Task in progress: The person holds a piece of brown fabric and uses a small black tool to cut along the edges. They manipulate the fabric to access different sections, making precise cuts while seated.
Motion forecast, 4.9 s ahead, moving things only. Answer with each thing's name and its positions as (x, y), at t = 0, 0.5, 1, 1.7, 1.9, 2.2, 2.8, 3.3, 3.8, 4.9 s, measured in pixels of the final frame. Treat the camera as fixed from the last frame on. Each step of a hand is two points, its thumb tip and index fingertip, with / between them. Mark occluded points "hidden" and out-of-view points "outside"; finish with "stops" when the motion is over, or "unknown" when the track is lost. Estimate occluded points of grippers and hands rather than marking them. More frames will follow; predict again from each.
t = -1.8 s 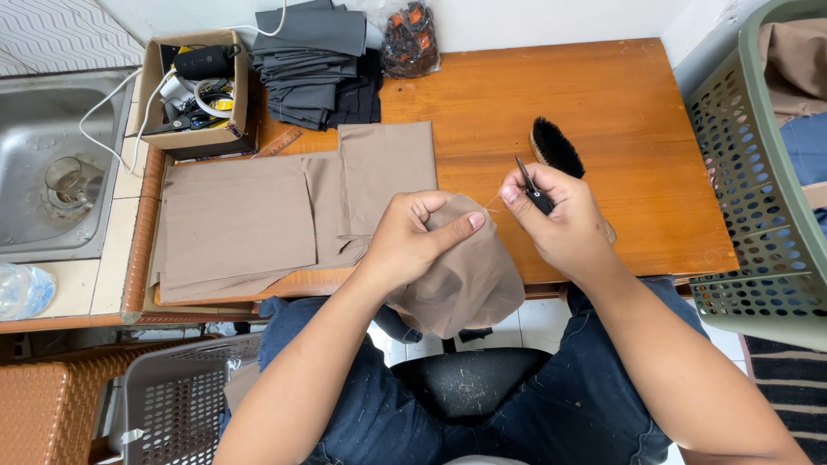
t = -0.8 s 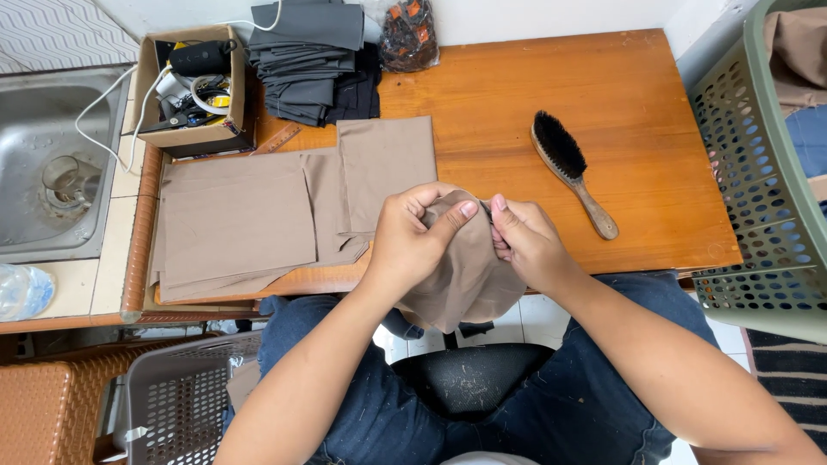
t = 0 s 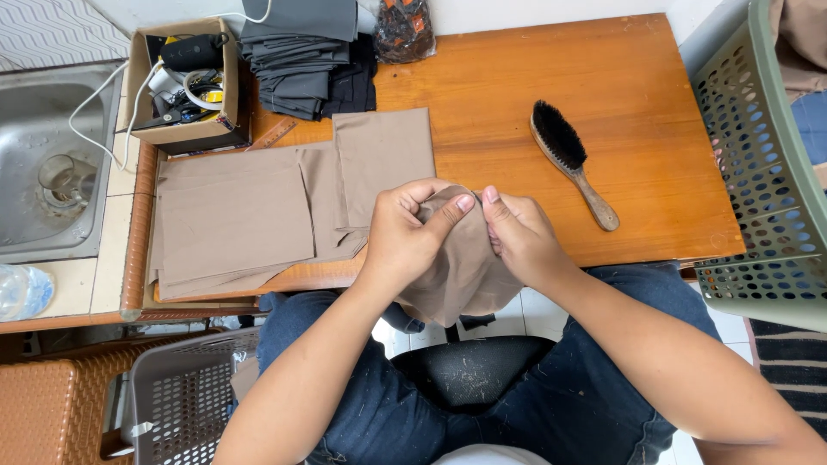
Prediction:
small black thread snips: (488, 207) (488, 207) (491, 214) (490, 215) (492, 215) (489, 212) (487, 213) (486, 212) (501, 205) (536, 228)
left hand: (475, 198)/(478, 198) (475, 199)/(476, 196) (472, 202)/(474, 200) (475, 204)/(473, 199) (477, 201)/(475, 196) (478, 206)/(475, 201) (478, 211)/(475, 205) (474, 211)/(472, 207) (455, 192)/(465, 203) (471, 226)/(414, 243)
right hand: (489, 188)/(495, 241) (489, 186)/(494, 236) (488, 185)/(497, 236) (487, 185)/(493, 237) (486, 185)/(495, 237) (485, 182)/(494, 236) (484, 187)/(495, 237) (484, 186)/(496, 238) (501, 168)/(490, 218) (471, 261)/(526, 246)

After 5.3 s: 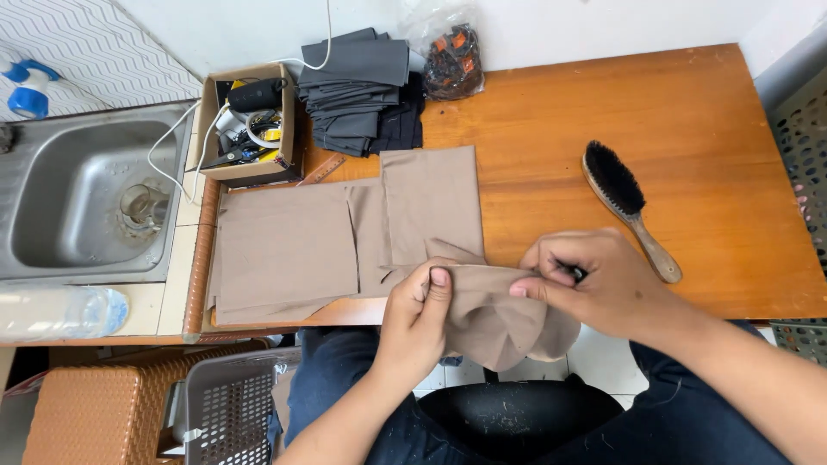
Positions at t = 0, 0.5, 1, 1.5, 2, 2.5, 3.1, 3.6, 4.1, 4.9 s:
small black thread snips: (572, 271) (564, 255) (575, 252) (522, 275) (522, 281) (522, 283) (520, 282) (520, 281) stops
left hand: (443, 264)/(474, 277) (487, 270)/(453, 299) (511, 287)/(504, 272) (523, 294)/(516, 279) (520, 291)/(515, 273) (523, 292)/(516, 277) (522, 289)/(518, 276) (519, 287)/(512, 276) (521, 293)/(510, 276) (511, 283)/(506, 277)
right hand: (514, 288)/(577, 291) (511, 270)/(566, 276) (549, 291)/(574, 264) (531, 250)/(558, 288) (533, 252)/(559, 289) (532, 251)/(553, 290) (529, 250)/(556, 288) (529, 250)/(555, 289) (530, 250)/(557, 288) (528, 246)/(561, 284)

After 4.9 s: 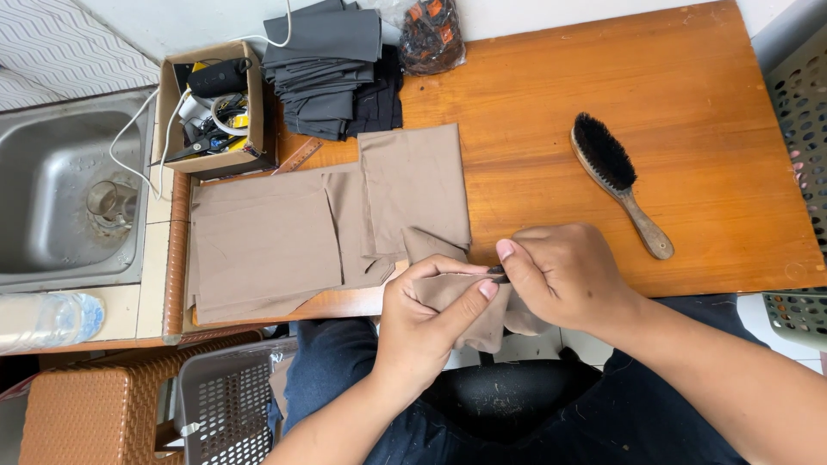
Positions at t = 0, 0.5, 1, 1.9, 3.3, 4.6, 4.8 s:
left hand: (491, 284)/(486, 277) (494, 286)/(485, 277) (494, 286)/(485, 277) (494, 288)/(488, 275) (493, 285)/(487, 275) (511, 291)/(501, 276) (508, 290)/(497, 276)
right hand: (508, 243)/(544, 281) (508, 244)/(543, 284) (507, 245)/(544, 284) (509, 245)/(540, 283) (505, 245)/(536, 283) (506, 244)/(523, 296) (505, 244)/(523, 295)

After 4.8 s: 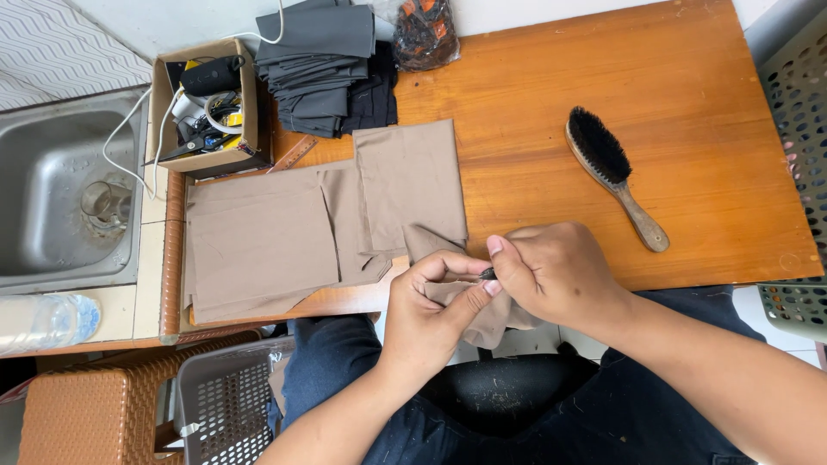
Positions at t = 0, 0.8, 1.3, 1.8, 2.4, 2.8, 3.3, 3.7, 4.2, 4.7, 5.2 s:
left hand: (502, 283)/(492, 269) (486, 280)/(486, 272) stops
right hand: (500, 237)/(518, 288) (503, 232)/(534, 280) (503, 229)/(530, 281) stops

